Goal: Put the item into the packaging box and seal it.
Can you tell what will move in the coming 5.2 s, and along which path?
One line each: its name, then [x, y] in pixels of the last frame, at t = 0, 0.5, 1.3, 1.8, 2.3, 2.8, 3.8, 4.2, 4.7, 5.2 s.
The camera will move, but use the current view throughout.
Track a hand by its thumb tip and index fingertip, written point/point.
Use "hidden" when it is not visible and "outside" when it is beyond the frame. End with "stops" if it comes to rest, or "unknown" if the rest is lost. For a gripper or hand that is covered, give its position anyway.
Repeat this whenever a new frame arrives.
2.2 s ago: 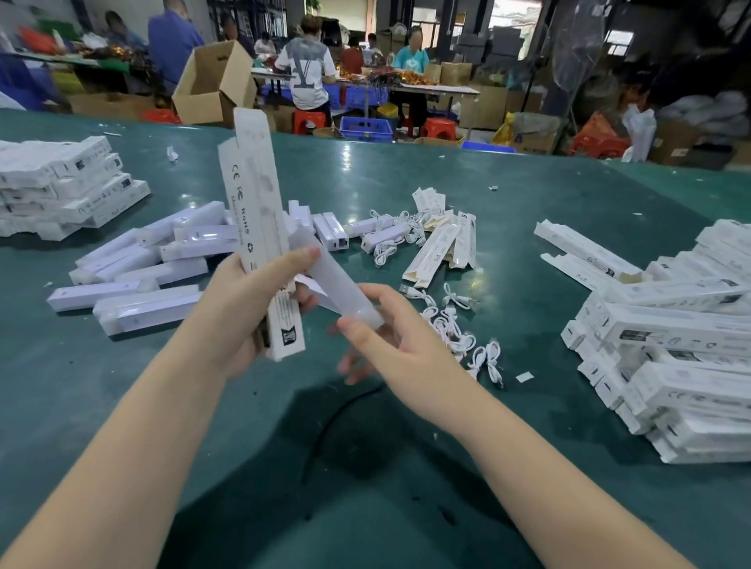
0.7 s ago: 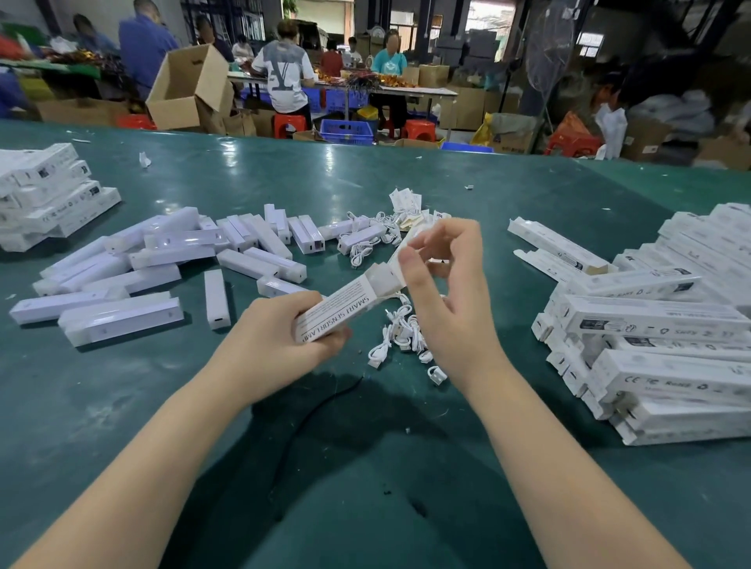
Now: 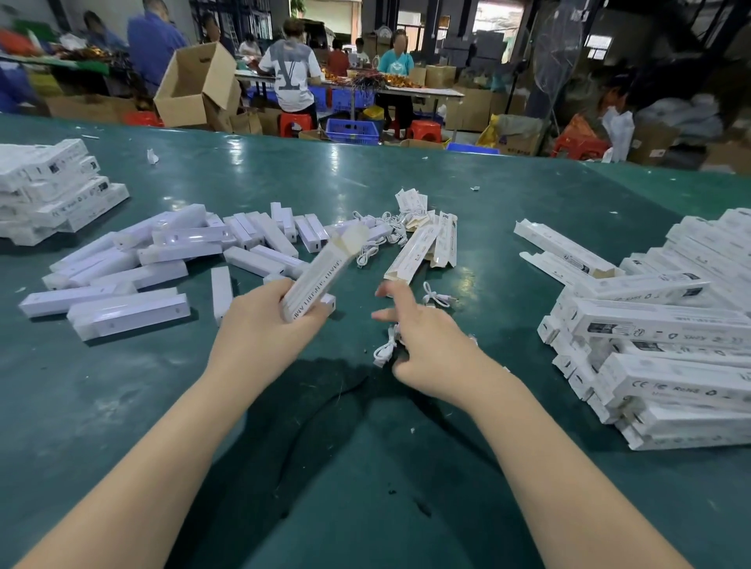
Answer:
white printed lamp box: [317, 279] [305, 326] [311, 333] [330, 293] [330, 309] [331, 332] [319, 321] [316, 321] [319, 310] [312, 300]
coiled white USB cable: [386, 347] [339, 325] [351, 338] [408, 249] [386, 279] hidden hidden hidden hidden hidden
left hand: [323, 298]/[304, 316] [351, 301]/[358, 314] [367, 335]/[364, 329] [325, 311]/[314, 318] [333, 324]/[330, 321] [328, 344]/[310, 349] [320, 329]/[313, 332] [318, 326]/[315, 325] [324, 320]/[309, 331] [317, 310]/[314, 322]
right hand: [403, 353]/[370, 298] [357, 328]/[345, 312] [352, 346]/[349, 316] [401, 253]/[409, 238] [384, 284]/[381, 276] [377, 325]/[384, 320] [379, 297]/[369, 292] [368, 303]/[346, 304] [368, 284]/[357, 267] [332, 312]/[338, 249]

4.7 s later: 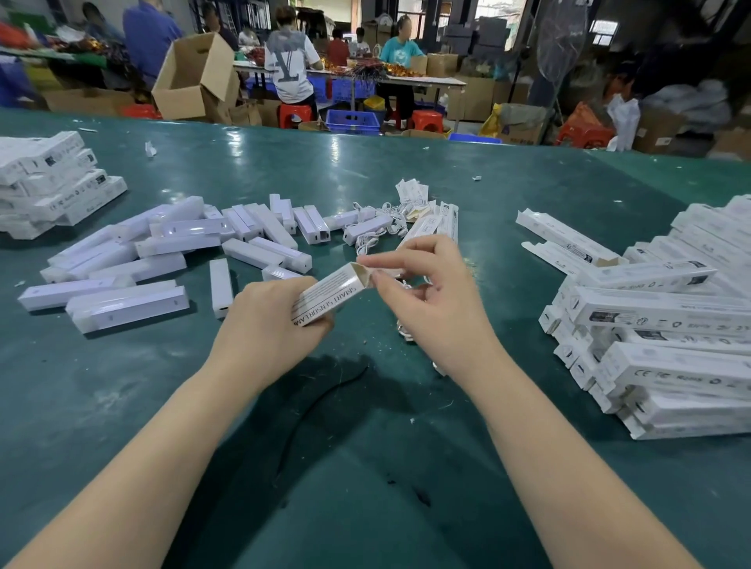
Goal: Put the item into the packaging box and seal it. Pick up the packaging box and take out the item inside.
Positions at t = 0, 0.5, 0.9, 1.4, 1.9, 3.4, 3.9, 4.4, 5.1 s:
white printed lamp box: [317, 300] [310, 290] [318, 300] [313, 291] [359, 268] [714, 329] [688, 328] [684, 321] [710, 309]
left hand: [322, 310]/[307, 322] [315, 300]/[312, 312] [320, 310]/[310, 320] [319, 301]/[310, 315] [339, 301]/[331, 277] [635, 279]/[637, 274] [627, 274]/[609, 273] [604, 260]/[606, 291] [412, 271]/[441, 288]
right hand: [366, 273]/[354, 256] [329, 302]/[335, 238] [359, 272]/[359, 252] [329, 289]/[332, 241] [408, 238]/[432, 207] outside/[722, 306] [714, 362]/[696, 280] [716, 368]/[702, 302] [632, 329]/[655, 303]

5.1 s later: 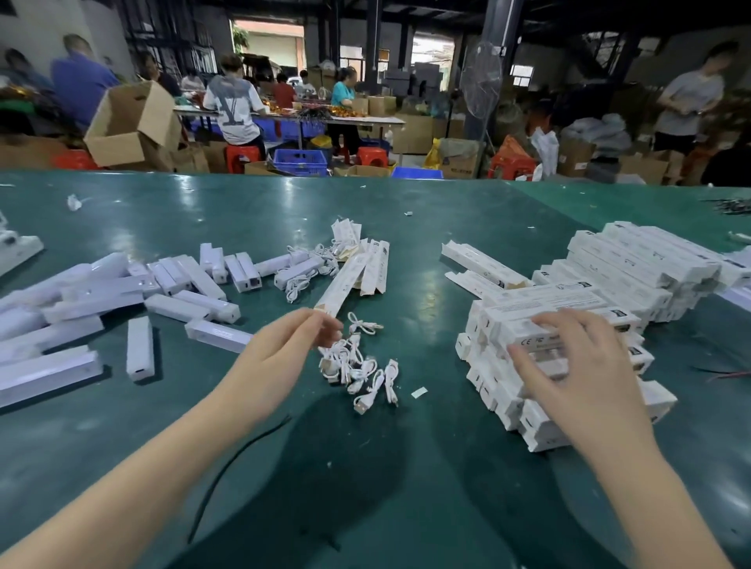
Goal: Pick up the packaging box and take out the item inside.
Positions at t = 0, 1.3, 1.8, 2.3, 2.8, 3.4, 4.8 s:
white printed lamp box: [343, 283] [343, 283] [340, 277] [233, 316] [219, 326] [202, 352] [198, 352]
left hand: [315, 316]/[344, 330] [247, 349]/[243, 313] [225, 328]/[216, 361] [218, 299]/[260, 299] [217, 303]/[239, 310] [211, 303]/[209, 323] [203, 304]/[210, 328]
right hand: [514, 350]/[532, 324] [290, 360]/[321, 370] [314, 303]/[315, 321] [277, 344]/[270, 334] [256, 361]/[257, 340] [240, 386]/[262, 387] [227, 400]/[231, 403]

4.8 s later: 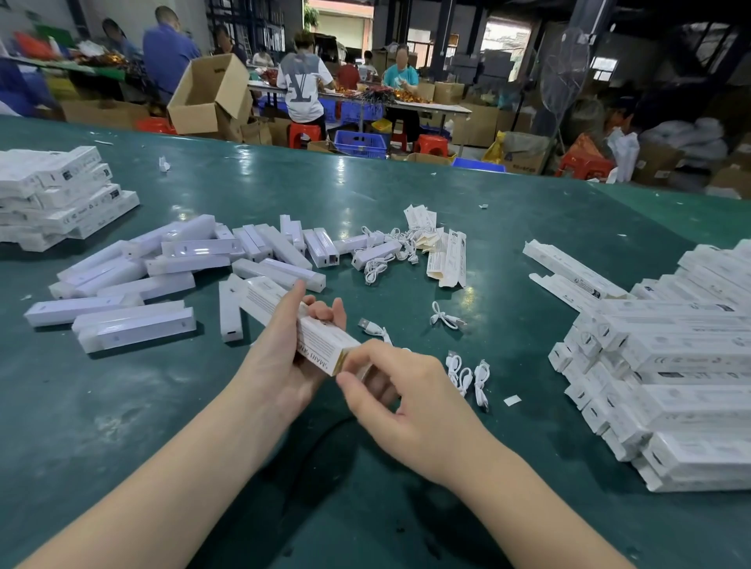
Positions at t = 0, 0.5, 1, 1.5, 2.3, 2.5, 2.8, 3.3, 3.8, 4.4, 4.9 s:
white printed lamp box: [296, 323] [293, 317] [284, 315] [286, 317] [281, 316] [282, 318] [300, 309] [315, 293] [336, 280] [351, 310] [343, 315]
white bar lamp: hidden hidden hidden hidden hidden hidden [250, 271] [260, 348] [361, 315] [494, 276] [471, 291]
left hand: [309, 275]/[314, 301] [303, 268]/[307, 293] [303, 268]/[308, 293] [301, 266]/[307, 290] [299, 267]/[303, 290] [300, 267]/[305, 289] [320, 266]/[321, 290] [354, 292]/[343, 308] [350, 327]/[326, 326] [359, 328]/[334, 308] [354, 332]/[309, 318]
right hand: [342, 379]/[341, 382] [344, 362]/[355, 353] [348, 363]/[340, 379] [335, 368]/[346, 326] [338, 357]/[346, 358] [332, 364]/[343, 356] [323, 406]/[349, 324] [309, 421]/[345, 302] [384, 321]/[415, 291] [508, 272]/[520, 262] [484, 266]/[500, 272]

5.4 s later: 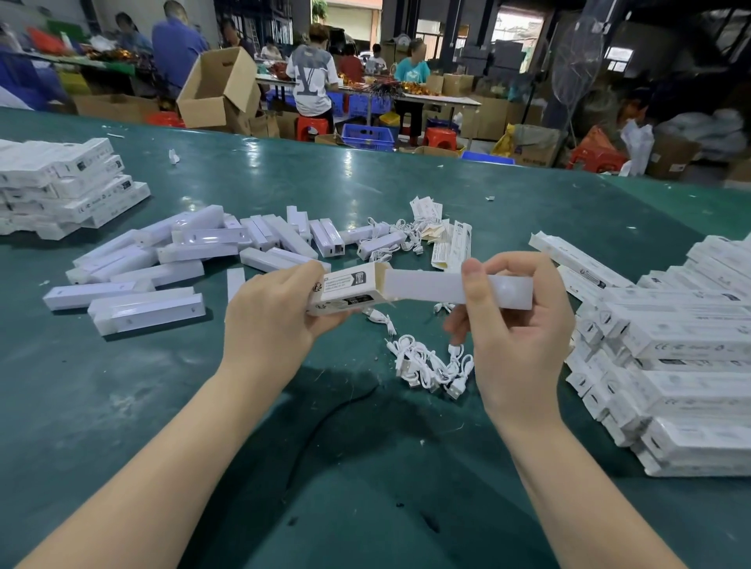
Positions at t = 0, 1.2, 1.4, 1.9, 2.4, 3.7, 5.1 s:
white printed lamp box: [337, 290] [331, 273] [329, 274] [332, 315] [328, 321] [358, 316] [349, 315]
left hand: [343, 310]/[309, 300] [324, 288]/[307, 296] [326, 290]/[310, 305] [378, 313]/[376, 318] [373, 322]/[379, 322] [349, 329]/[345, 315] [345, 331]/[341, 310]
right hand: [470, 258]/[484, 278] [425, 303]/[412, 281] [383, 341]/[372, 319] [398, 323]/[383, 303] [363, 354]/[370, 290] [415, 296]/[435, 297] [406, 304]/[405, 293]

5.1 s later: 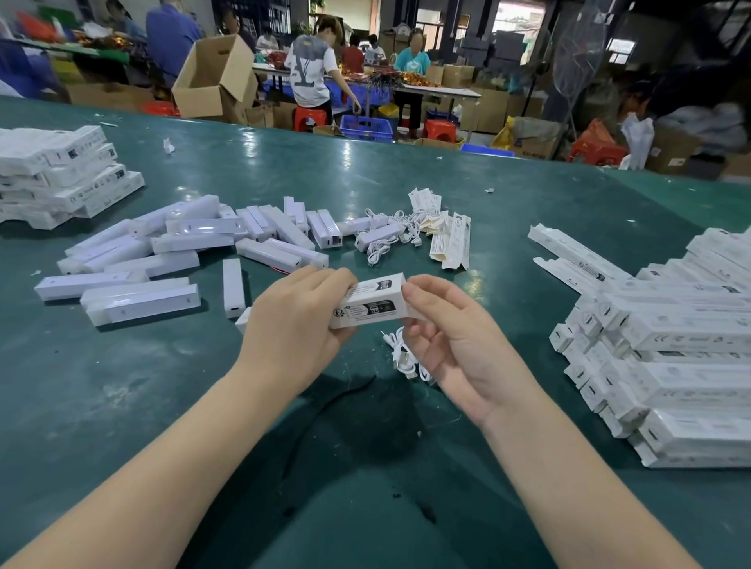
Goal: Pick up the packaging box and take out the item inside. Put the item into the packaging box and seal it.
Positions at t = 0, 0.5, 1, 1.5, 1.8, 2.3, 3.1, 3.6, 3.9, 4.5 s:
white printed lamp box: [346, 304] [348, 305] [339, 306] [371, 314] [424, 279] [490, 284] [566, 397] [738, 421] [740, 410] [744, 381]
left hand: [343, 320]/[339, 299] [345, 325]/[343, 305] [347, 313]/[344, 300] [374, 316]/[358, 309] [392, 309]/[374, 293] [396, 316]/[421, 287] [458, 388]/[498, 346] [434, 362]/[460, 352] [430, 363]/[454, 361] [399, 347]/[412, 347]
right hand: [404, 292]/[403, 282] [417, 276]/[410, 284] [394, 294]/[400, 283] [375, 306]/[370, 296] [453, 251]/[461, 261] [535, 269]/[608, 238] [605, 420]/[592, 375] [734, 459]/outside [626, 426]/[714, 400] [488, 299]/[512, 280]

